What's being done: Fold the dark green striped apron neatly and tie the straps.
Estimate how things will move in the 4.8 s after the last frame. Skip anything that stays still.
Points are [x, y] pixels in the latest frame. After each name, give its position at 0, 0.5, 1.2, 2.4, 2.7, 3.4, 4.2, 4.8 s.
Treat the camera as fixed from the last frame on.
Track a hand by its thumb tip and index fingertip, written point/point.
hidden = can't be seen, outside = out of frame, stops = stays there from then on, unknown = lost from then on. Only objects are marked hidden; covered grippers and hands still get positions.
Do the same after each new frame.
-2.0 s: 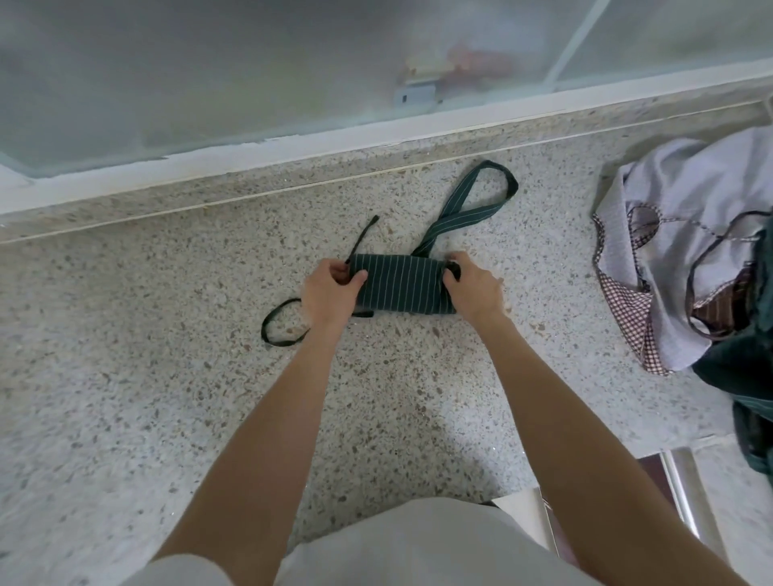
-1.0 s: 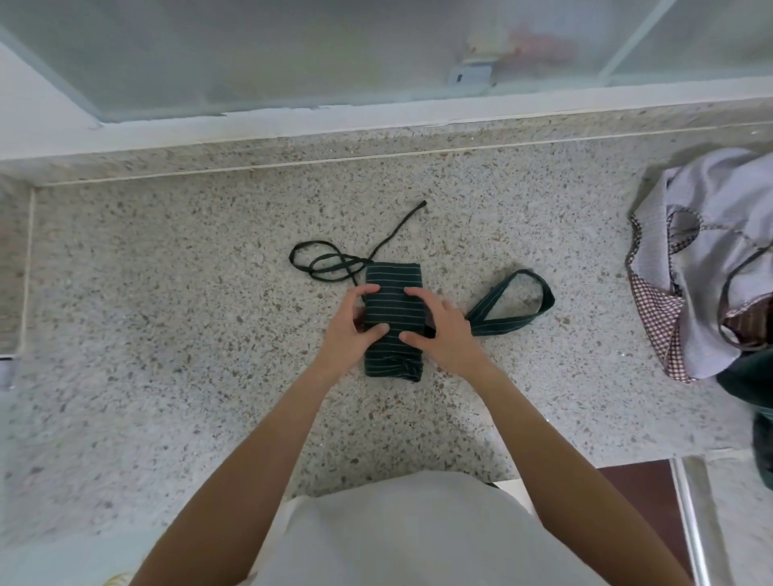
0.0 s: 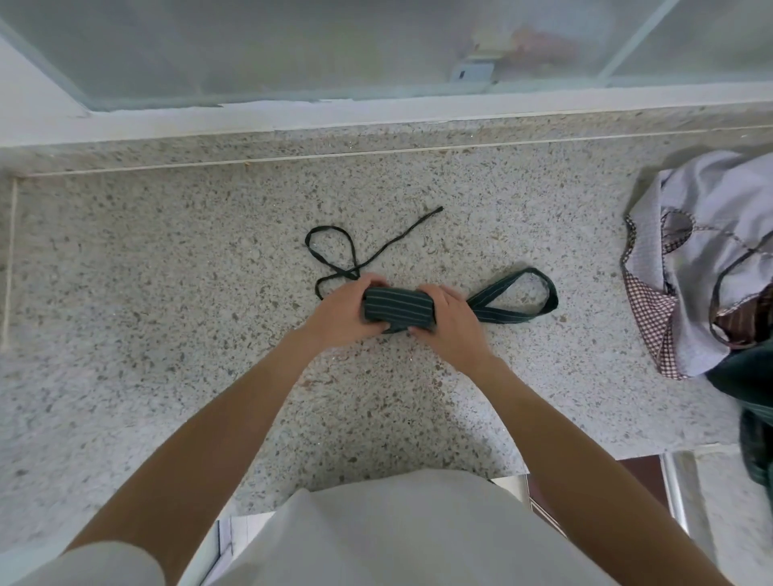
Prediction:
dark green striped apron: [399, 308] [482, 267] [488, 287] [450, 308] [474, 299] [499, 296] [429, 294] [402, 282]
left hand: [389, 327]/[390, 285] [382, 334]/[393, 340] [396, 364]/[406, 358] [400, 349]/[418, 359] [390, 350]/[408, 372] [379, 360]/[376, 362] [369, 322]/[372, 314] [367, 298]/[365, 315]
right hand: [410, 327]/[418, 292] [484, 274]/[479, 276] [487, 342]/[471, 289] [463, 340]/[466, 293] [477, 315]/[495, 292] [501, 322]/[505, 290] [438, 303]/[436, 291] [408, 279]/[421, 291]

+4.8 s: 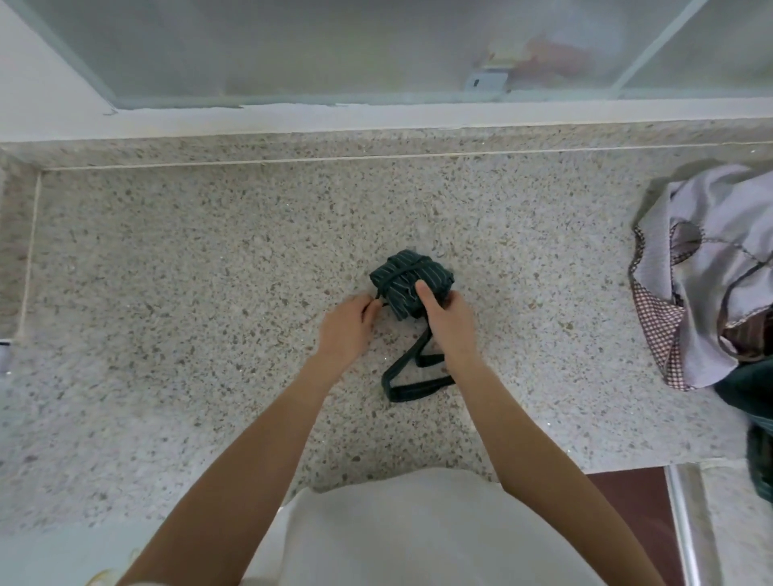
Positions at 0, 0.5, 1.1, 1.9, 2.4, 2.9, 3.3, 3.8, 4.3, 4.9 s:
dark green striped apron: [411, 284] [428, 277] [413, 303] [392, 356] [381, 358] [374, 352] [362, 352] [370, 351] [371, 340] outside
left hand: [376, 299]/[373, 315] [377, 313]/[370, 327] [364, 301]/[363, 327] [370, 336]/[374, 330] [365, 330]/[372, 326] [353, 337]/[355, 331] [324, 343]/[322, 336] [323, 338]/[326, 315] [368, 480]/[384, 460] outside
right hand: [417, 281]/[429, 293] [408, 314]/[396, 309] [376, 311]/[375, 311] [377, 338]/[370, 331] [384, 330]/[381, 324] [371, 342]/[362, 335] [370, 352]/[370, 347] [434, 351]/[436, 330] [468, 494]/[464, 475] outside

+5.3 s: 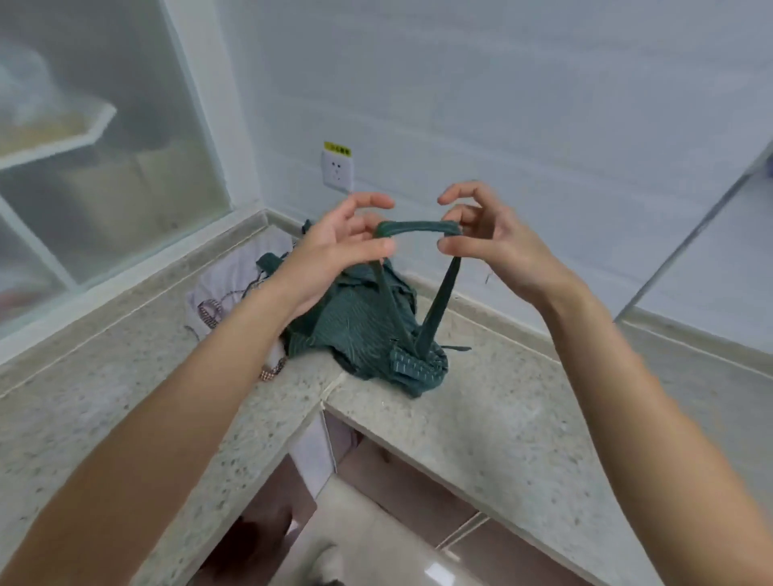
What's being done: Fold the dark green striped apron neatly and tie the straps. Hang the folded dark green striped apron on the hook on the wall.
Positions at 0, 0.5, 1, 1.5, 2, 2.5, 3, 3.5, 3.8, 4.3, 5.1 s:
dark green striped apron: [418, 366] [459, 196] [474, 120] [476, 152] [470, 174] [472, 187] stops
dark green striped apron: [350, 317] [350, 317] [350, 317] [350, 317] [350, 317] [350, 317] [350, 317] [350, 317] [355, 325] [349, 325] [345, 349]
left hand: [396, 253]/[394, 210] [487, 38]/[480, 28] outside [511, 42]/[509, 31] [467, 164]/[468, 156] [476, 183]/[473, 159] [434, 194]/[436, 167] [328, 300]/[325, 288] [337, 270]/[346, 234] [344, 260]/[355, 249] [290, 319]/[296, 302]
right hand: [438, 250]/[443, 210] [524, 35]/[532, 34] outside [537, 39]/[538, 31] [472, 175]/[491, 159] [476, 193]/[490, 192] [447, 223]/[455, 215] [365, 289]/[395, 258] [391, 300]/[388, 267] [396, 287]/[378, 255] [402, 319]/[376, 309]

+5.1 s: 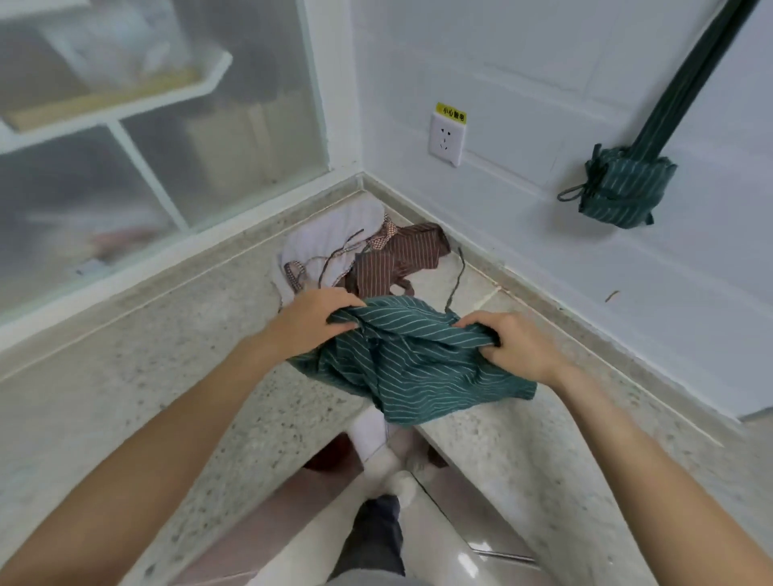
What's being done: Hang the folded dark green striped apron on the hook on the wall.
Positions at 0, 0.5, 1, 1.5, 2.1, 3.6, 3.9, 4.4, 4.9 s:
dark green striped apron: [411, 359] [314, 520] [146, 573] [111, 502] [152, 504] [77, 528] [58, 530] [58, 531] [95, 477]
left hand: [356, 324]/[365, 305] [206, 497]/[206, 498] outside outside outside [131, 400]/[152, 371] [114, 426]/[119, 426] [142, 432]/[160, 404] [168, 321]/[172, 299]
right hand: [485, 347]/[454, 328] [351, 442]/[319, 430] [122, 510]/[85, 466] [26, 363]/outside [78, 377]/[81, 356] [198, 430]/[215, 412] [134, 469]/[139, 459] [178, 452]/[199, 426] [211, 321]/[214, 300]

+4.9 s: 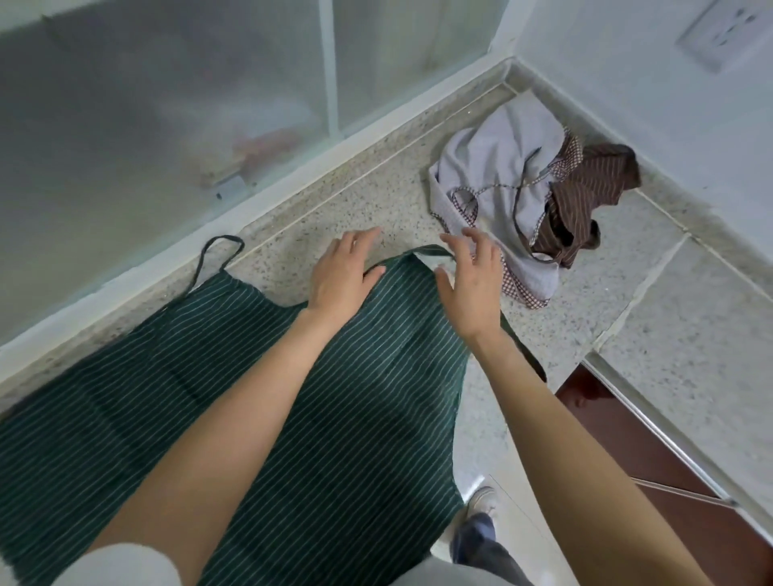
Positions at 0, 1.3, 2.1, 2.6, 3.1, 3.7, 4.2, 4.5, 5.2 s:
dark green striped apron: [266, 423] [308, 412] [301, 465] [273, 510] [254, 494] [272, 550] outside outside [233, 478]
left hand: [381, 263]/[376, 232] [421, 316]/[416, 278] outside outside outside/[315, 578] outside outside outside [8, 527]/[12, 522]
right hand: [445, 269]/[450, 241] [488, 340]/[500, 322] [419, 510]/[407, 488] outside/[396, 578] outside/[378, 552] [448, 564]/[425, 560] [482, 574]/[472, 556] [385, 472]/[380, 456] [220, 327]/[231, 320]

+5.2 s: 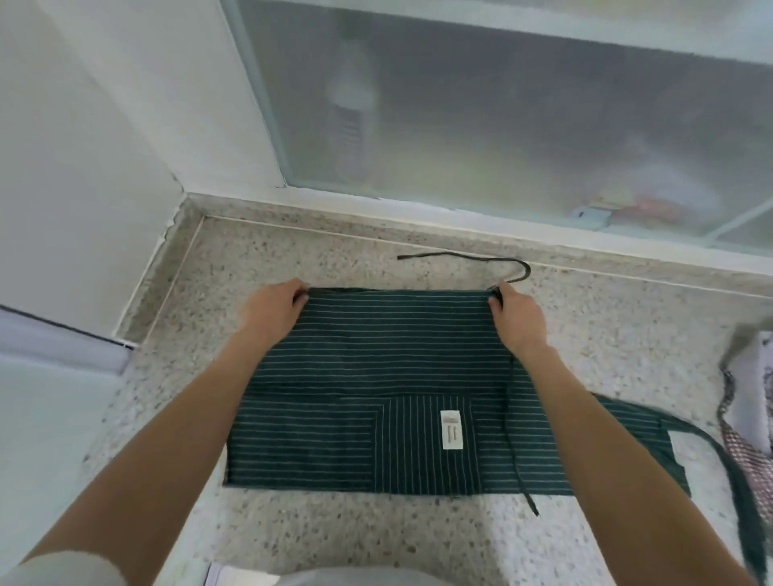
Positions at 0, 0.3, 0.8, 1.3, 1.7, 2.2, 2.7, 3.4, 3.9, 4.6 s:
dark green striped apron: [411, 393] [403, 387] [401, 375] [386, 378] [405, 382] [387, 384] [387, 400] [401, 395] [417, 396] [416, 397]
left hand: [304, 292]/[302, 291] [311, 284]/[306, 286] [308, 289]/[313, 279] [375, 362]/[360, 310] [415, 360]/[410, 331] [416, 396]/[422, 325] [477, 433]/[491, 406] [494, 384]/[497, 385] [539, 414]/[545, 396] [525, 481]/[541, 417]
right hand: [494, 294]/[499, 295] [489, 290]/[495, 293] [479, 293]/[491, 280] [386, 371]/[406, 335] [483, 395]/[506, 393] [560, 304]/[560, 298] [566, 456]/[585, 441] [610, 438]/[609, 433] [611, 425]/[612, 418] [670, 455]/[664, 423]

